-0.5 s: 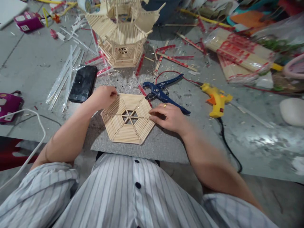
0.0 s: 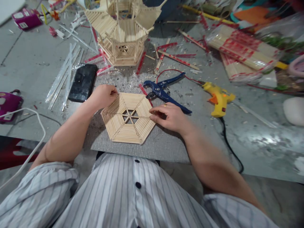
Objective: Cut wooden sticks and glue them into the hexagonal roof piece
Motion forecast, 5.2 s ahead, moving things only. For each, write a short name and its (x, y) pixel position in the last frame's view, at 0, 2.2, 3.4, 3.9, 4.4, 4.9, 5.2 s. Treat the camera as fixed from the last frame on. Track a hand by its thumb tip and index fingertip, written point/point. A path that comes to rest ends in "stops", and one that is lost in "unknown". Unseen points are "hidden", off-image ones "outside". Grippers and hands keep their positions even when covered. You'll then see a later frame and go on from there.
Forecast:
blue pipe cutter: (161, 91) (161, 91) (161, 91) (159, 91) (161, 88) (239, 60) (257, 74)
short wooden stick: hidden hidden (140, 101) (128, 89) (127, 85) (126, 83) (128, 87)
red and clear stick wrapper: (144, 91) (144, 91) (144, 91) (144, 91) (144, 91) (152, 93) (151, 106)
left hand: (113, 95)/(115, 98) (122, 94)/(121, 95) (135, 101)/(132, 99) (128, 91)/(129, 90) (125, 91)/(125, 91) (125, 88)/(125, 88) (129, 91)/(128, 90)

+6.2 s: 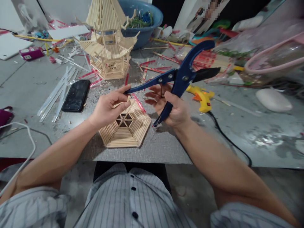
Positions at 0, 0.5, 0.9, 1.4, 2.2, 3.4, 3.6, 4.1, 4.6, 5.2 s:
blue pipe cutter: (183, 76) (186, 78) (189, 77) (182, 82) (174, 83) (171, 82) (168, 84) (149, 95) (142, 105) (140, 105)
short wooden stick: (128, 99) (130, 99) (128, 99) (129, 122) (131, 125) (131, 127) (134, 124) (129, 97) (134, 103) (135, 101)
left hand: (130, 103)/(126, 106) (135, 105)/(130, 108) (132, 103)/(128, 107) (129, 121)/(124, 125) (129, 124)/(126, 126) (125, 126)/(125, 128) (127, 121)/(126, 124) (128, 101)/(125, 105) (130, 106)/(124, 111) (131, 107)/(125, 113)
right hand: (164, 93)/(161, 87) (162, 100)/(154, 89) (163, 99)/(155, 92) (157, 98)/(159, 90) (154, 100)/(156, 92) (152, 100)/(155, 92) (153, 100)/(157, 89) (146, 105)/(149, 89) (145, 114)/(141, 98) (144, 115)/(142, 102)

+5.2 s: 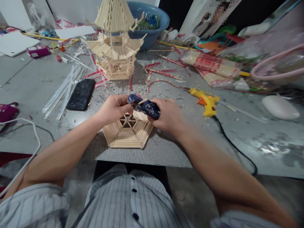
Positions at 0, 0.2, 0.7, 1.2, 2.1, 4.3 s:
blue pipe cutter: (145, 106) (145, 106) (147, 93) (152, 95) (150, 98) hidden
short wooden stick: (141, 102) (140, 101) (132, 88) (138, 89) (136, 90) hidden
left hand: (136, 108)/(130, 113) (138, 107)/(130, 113) (133, 85)/(133, 91) (138, 92)/(134, 94) (137, 94)/(131, 95) (135, 101)/(133, 102)
right hand: (148, 116)/(147, 103) (148, 117)/(147, 105) (146, 104)/(149, 105) (151, 105)/(154, 105) (148, 104)/(152, 106) unknown

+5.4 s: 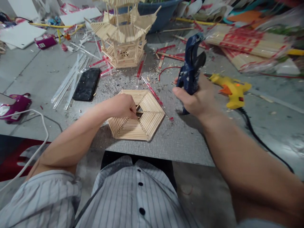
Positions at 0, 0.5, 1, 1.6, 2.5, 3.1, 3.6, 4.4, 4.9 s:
blue pipe cutter: (190, 70) (189, 71) (198, 68) (168, 89) (145, 115) (155, 93) (157, 92) (154, 96) (154, 95)
short wooden stick: (138, 118) (138, 118) (139, 100) (144, 97) (143, 96) (142, 95) (146, 90) (142, 94) (140, 96)
left hand: (135, 118)/(134, 118) (136, 119)/(134, 120) (140, 102)/(141, 103) (144, 94)/(141, 93) (144, 105)/(141, 109) (140, 93)/(137, 97) (144, 94)/(142, 98) (140, 94)/(141, 99) (140, 97)/(139, 100)
right hand: (173, 89)/(176, 83) (171, 90)/(175, 83) (177, 86)/(179, 83) (159, 99)/(162, 85) (153, 113)/(147, 104) (161, 102)/(158, 87) (161, 101)/(160, 85) (160, 105)/(158, 93) (161, 105)/(161, 96)

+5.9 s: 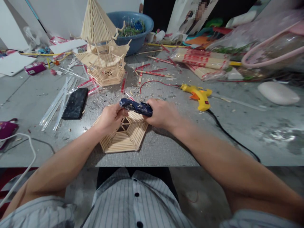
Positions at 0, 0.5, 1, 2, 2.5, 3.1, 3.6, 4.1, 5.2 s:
blue pipe cutter: (137, 107) (137, 107) (137, 107) (137, 106) (143, 98) (137, 106) stops
short wooden stick: (124, 109) (124, 108) (125, 108) (124, 109) (118, 105) (120, 108) stops
left hand: (123, 111)/(125, 114) (125, 110)/(125, 113) (125, 111)/(127, 114) (127, 108)/(127, 114) (125, 104)/(125, 107) (127, 107)/(123, 111) (125, 108)/(123, 111) stops
right hand: (145, 115)/(146, 108) (144, 115)/(146, 108) (146, 115)/(143, 103) (144, 114)/(146, 107) (146, 107)/(147, 96) (144, 114)/(142, 101) (144, 115)/(142, 104) (145, 115)/(143, 105) (146, 113)/(144, 101)

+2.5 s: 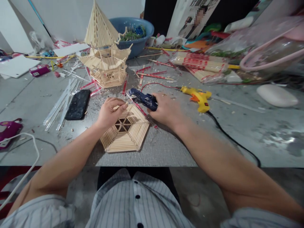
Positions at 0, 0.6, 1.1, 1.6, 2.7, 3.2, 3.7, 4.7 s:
blue pipe cutter: (144, 99) (139, 108) (138, 108) (137, 109) (139, 108) (138, 108) (138, 108) (143, 102)
left hand: (127, 105)/(126, 108) (129, 108)/(125, 112) (127, 109)/(125, 112) (126, 110)/(124, 113) (126, 110)/(125, 114) (126, 110)/(124, 116) (125, 112)/(124, 117) (130, 109)/(131, 113)
right hand: (147, 108)/(148, 97) (145, 115)/(143, 103) (145, 116)/(143, 105) (146, 116)/(144, 106) (147, 114)/(145, 102) (147, 115)/(145, 105) (146, 115)/(146, 108) (147, 111)/(148, 101)

